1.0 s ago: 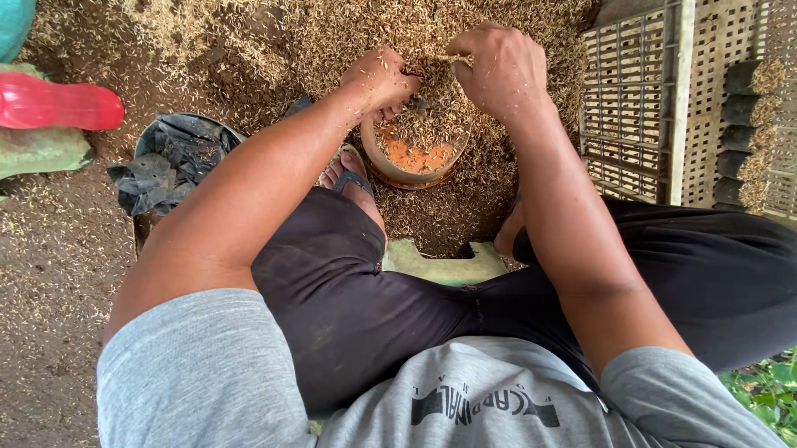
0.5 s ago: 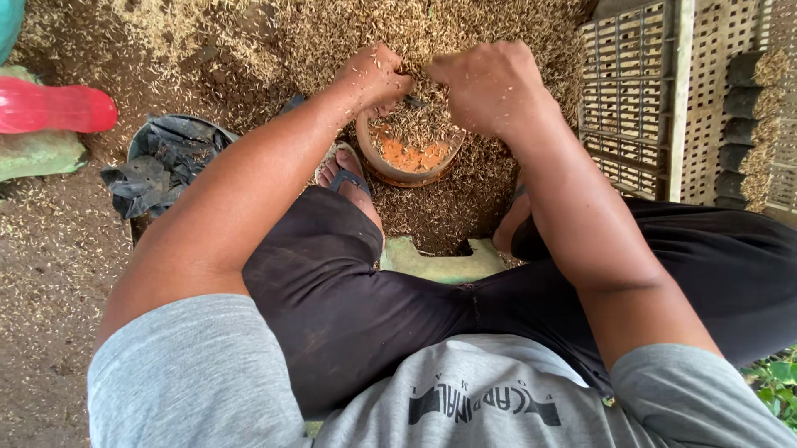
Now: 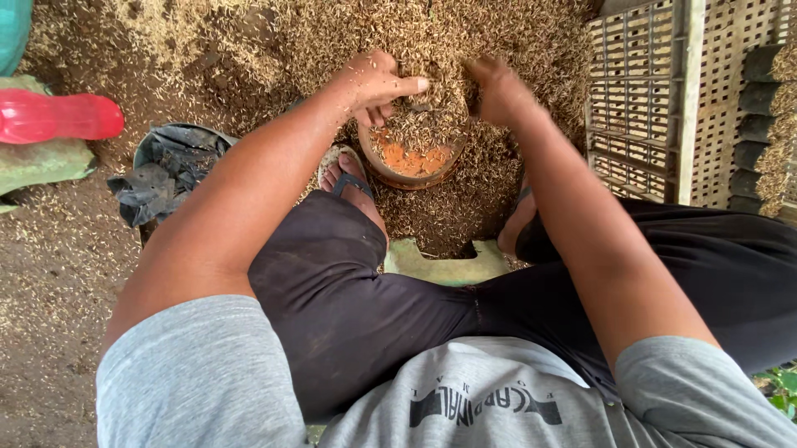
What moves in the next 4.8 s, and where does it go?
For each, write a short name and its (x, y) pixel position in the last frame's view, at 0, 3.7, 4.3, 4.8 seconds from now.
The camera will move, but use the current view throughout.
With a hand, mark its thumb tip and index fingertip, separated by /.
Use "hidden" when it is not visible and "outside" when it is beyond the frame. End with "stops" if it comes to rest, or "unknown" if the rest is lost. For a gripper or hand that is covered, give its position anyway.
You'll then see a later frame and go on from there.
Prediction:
small black plastic seedling bag: (426, 96) hidden hidden (739, 31)
small black plastic seedling bag: (294, 107) (294, 107) (290, 90) (384, 40)
left hand: (424, 80)/(391, 94) (284, 120)/(263, 112) (294, 110)/(292, 109) (369, 59)/(367, 63)

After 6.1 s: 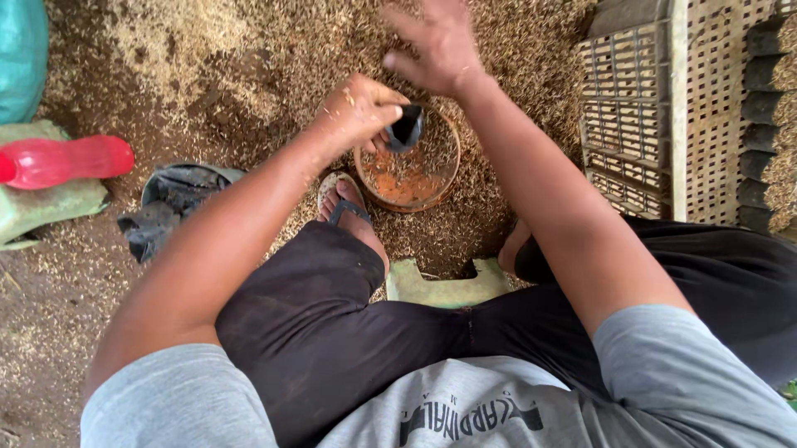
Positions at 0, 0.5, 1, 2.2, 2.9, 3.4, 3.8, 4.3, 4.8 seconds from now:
small black plastic seedling bag: (403, 127) (422, 115) (423, 113) (415, 108) (416, 111) (420, 114) (417, 116) (417, 115) (407, 123)
left hand: (394, 110)/(405, 102) (414, 97)/(426, 91) (413, 91)/(423, 96) (406, 124)/(399, 118) (402, 98)/(385, 125) (412, 97)/(393, 110) (394, 109)/(384, 90) (401, 110)/(386, 108) (412, 114)/(374, 134)
right hand: (395, 63)/(394, 16) (453, 46)/outside (495, 9)/(460, 9) (426, 104)/(416, 88) (399, 71)/(419, 3) (496, 24)/(469, 17) (440, 56)/(419, 31) (439, 102)/(427, 86) (455, 67)/(468, 69)

